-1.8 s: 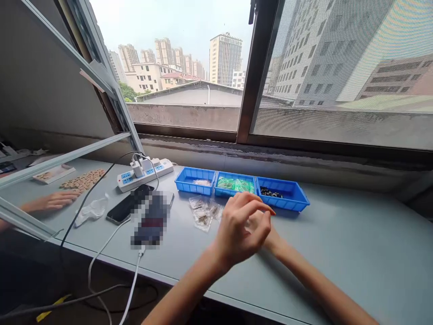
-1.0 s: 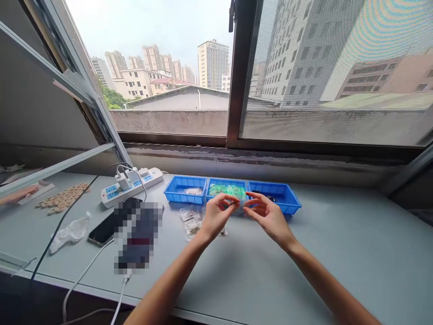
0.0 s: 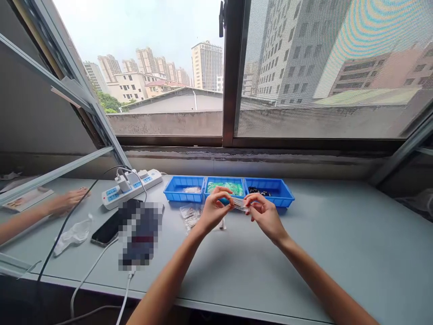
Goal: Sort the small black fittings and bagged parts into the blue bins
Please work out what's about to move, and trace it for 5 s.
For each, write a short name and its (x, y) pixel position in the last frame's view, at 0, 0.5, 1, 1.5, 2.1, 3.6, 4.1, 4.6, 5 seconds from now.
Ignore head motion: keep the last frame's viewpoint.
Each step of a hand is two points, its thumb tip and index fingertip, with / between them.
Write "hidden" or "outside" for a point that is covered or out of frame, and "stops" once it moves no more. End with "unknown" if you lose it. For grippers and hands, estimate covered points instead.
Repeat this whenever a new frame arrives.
small clear bag of metal parts: (239, 205) (240, 200) (187, 178) hidden hidden hidden hidden hidden hidden
small clear bag of metal parts: (222, 226) (222, 226) (222, 226) (220, 229) (227, 225) (234, 206) (179, 180) hidden hidden
left hand: (237, 203)/(233, 206) (237, 200)/(235, 201) (185, 179)/(187, 186) (192, 180)/(189, 178) (235, 215)/(230, 209) (232, 204)/(230, 202) (182, 181)/(183, 187) (192, 186)/(190, 187) (209, 215)/(201, 209)
right hand: (242, 203)/(245, 208) (243, 201)/(242, 201) (229, 228)/(222, 221) (225, 235)/(218, 225) (229, 227)/(228, 216) (238, 210)/(237, 214) (239, 206)/(238, 200) (235, 210)/(233, 209) (234, 220)/(228, 220)

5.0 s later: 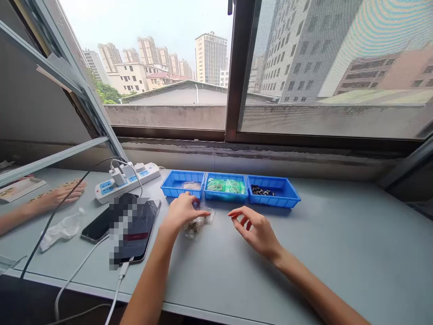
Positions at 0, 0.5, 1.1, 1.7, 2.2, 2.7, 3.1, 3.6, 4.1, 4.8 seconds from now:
small clear bag of metal parts: hidden (224, 215) (230, 213) (237, 205) (187, 176) hidden hidden hidden hidden hidden
small clear bag of metal parts: hidden hidden hidden hidden hidden hidden hidden (224, 220) (234, 209) (237, 205)
left hand: (208, 212)/(199, 205) (227, 217)/(221, 218) (233, 209)/(232, 211) (236, 206)/(234, 211) (186, 180)/(188, 183) (188, 178)/(183, 178) (198, 204)/(187, 208) (220, 219)/(212, 217) (241, 212)/(230, 210) (233, 206)/(228, 205)
right hand: (234, 219)/(228, 218) (231, 218)/(230, 209) (240, 213)/(234, 216) (242, 206)/(244, 198) (238, 216)/(230, 207) (236, 220)/(226, 212) (234, 223)/(225, 220) (236, 219)/(229, 215) (236, 210)/(234, 207) (245, 210)/(242, 217)

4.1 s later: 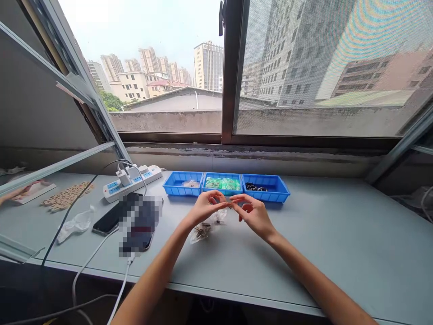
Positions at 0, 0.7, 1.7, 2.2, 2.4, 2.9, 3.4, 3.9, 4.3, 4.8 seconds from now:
small clear bag of metal parts: (228, 203) (231, 198) (229, 203) (232, 199) (229, 202) (197, 182) (178, 181) hidden hidden hidden
left hand: (234, 205)/(225, 205) (227, 200)/(223, 199) (230, 205)/(225, 208) (233, 202)/(229, 205) (233, 200)/(229, 200) (193, 179)/(195, 186) (175, 180)/(177, 182) (195, 181)/(196, 184) (215, 206)/(212, 208) (217, 214)/(215, 215)
right hand: (230, 203)/(229, 202) (237, 202)/(235, 210) (233, 203)/(232, 207) (238, 201)/(236, 210) (236, 202)/(233, 205) (233, 207)/(228, 204) (232, 212)/(225, 210) (229, 212)/(227, 216) stops

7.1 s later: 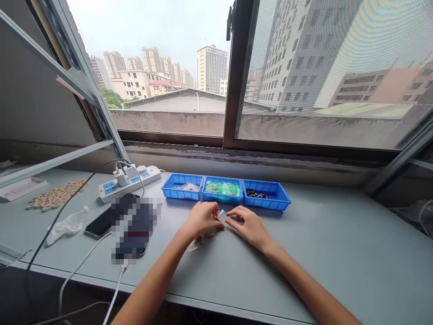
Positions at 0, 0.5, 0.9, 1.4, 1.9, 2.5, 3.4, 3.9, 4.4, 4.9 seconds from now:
small clear bag of metal parts: (222, 216) (231, 209) (230, 208) (197, 183) (172, 180) hidden hidden hidden hidden hidden
small clear bag of metal parts: hidden hidden hidden hidden hidden hidden (219, 219) (226, 209) (230, 209) (166, 185)
left hand: (222, 227)/(217, 219) (226, 210)/(227, 217) (226, 206)/(226, 208) (194, 183)/(194, 181) (166, 182)/(166, 176) (204, 190)/(200, 199) (220, 202)/(214, 212) (226, 210)/(224, 208) (228, 205)/(225, 202) (162, 185)/(169, 187)
right hand: (227, 220)/(225, 219) (234, 209)/(234, 217) (235, 209)/(231, 210) (234, 212)/(229, 208) (228, 224)/(221, 222) (208, 253)/(196, 234) (222, 230)/(218, 214) (227, 215)/(224, 206) (235, 207)/(232, 208) (228, 220)/(221, 212)

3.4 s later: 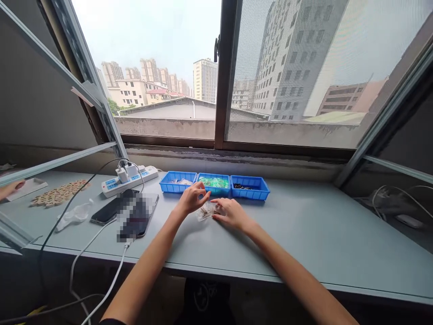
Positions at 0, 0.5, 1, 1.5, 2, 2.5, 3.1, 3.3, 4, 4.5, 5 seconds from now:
small clear bag of metal parts: (210, 208) (215, 198) (217, 197) (164, 180) (162, 177) hidden hidden hidden hidden hidden hidden
small clear bag of metal parts: hidden hidden hidden hidden hidden (204, 213) (209, 214) (211, 209) (217, 199) (219, 195) (218, 194)
left hand: (210, 192)/(205, 201) (216, 199)/(214, 198) (216, 193)/(214, 192) (161, 180)/(166, 182) (167, 176)/(170, 173) (179, 181)/(177, 176) (193, 185)/(195, 183) (201, 187)/(200, 190) (219, 200)/(214, 198) (211, 193)/(212, 195) (214, 194)/(211, 193)
right hand: (212, 217)/(209, 204) (216, 202)/(213, 195) (221, 194)/(220, 196) (217, 208)/(211, 202) (208, 221)/(203, 211) (210, 213)/(208, 211) (215, 213)/(212, 214) (216, 204)/(215, 205) (220, 195)/(222, 191) (222, 194)/(223, 195) (222, 194)/(221, 195)

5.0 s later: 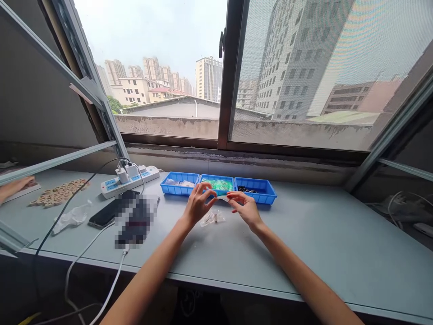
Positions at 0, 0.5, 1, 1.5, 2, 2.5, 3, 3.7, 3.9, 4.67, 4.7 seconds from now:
left hand: (217, 197)/(215, 197) (217, 196)/(213, 198) (214, 195)/(213, 196) (216, 202)/(215, 204) (214, 204)/(215, 207) (221, 213)/(213, 210) (218, 203)/(215, 202) (217, 202)/(215, 201) (216, 205)/(215, 204) (214, 202)/(216, 201) (214, 201)/(215, 201)
right hand: (226, 198)/(225, 199) (219, 205)/(219, 204) (229, 202)/(224, 201) (225, 199)/(225, 200) (224, 201)/(223, 203) (230, 201)/(228, 201) (226, 203)/(222, 204) (227, 203)/(225, 204) stops

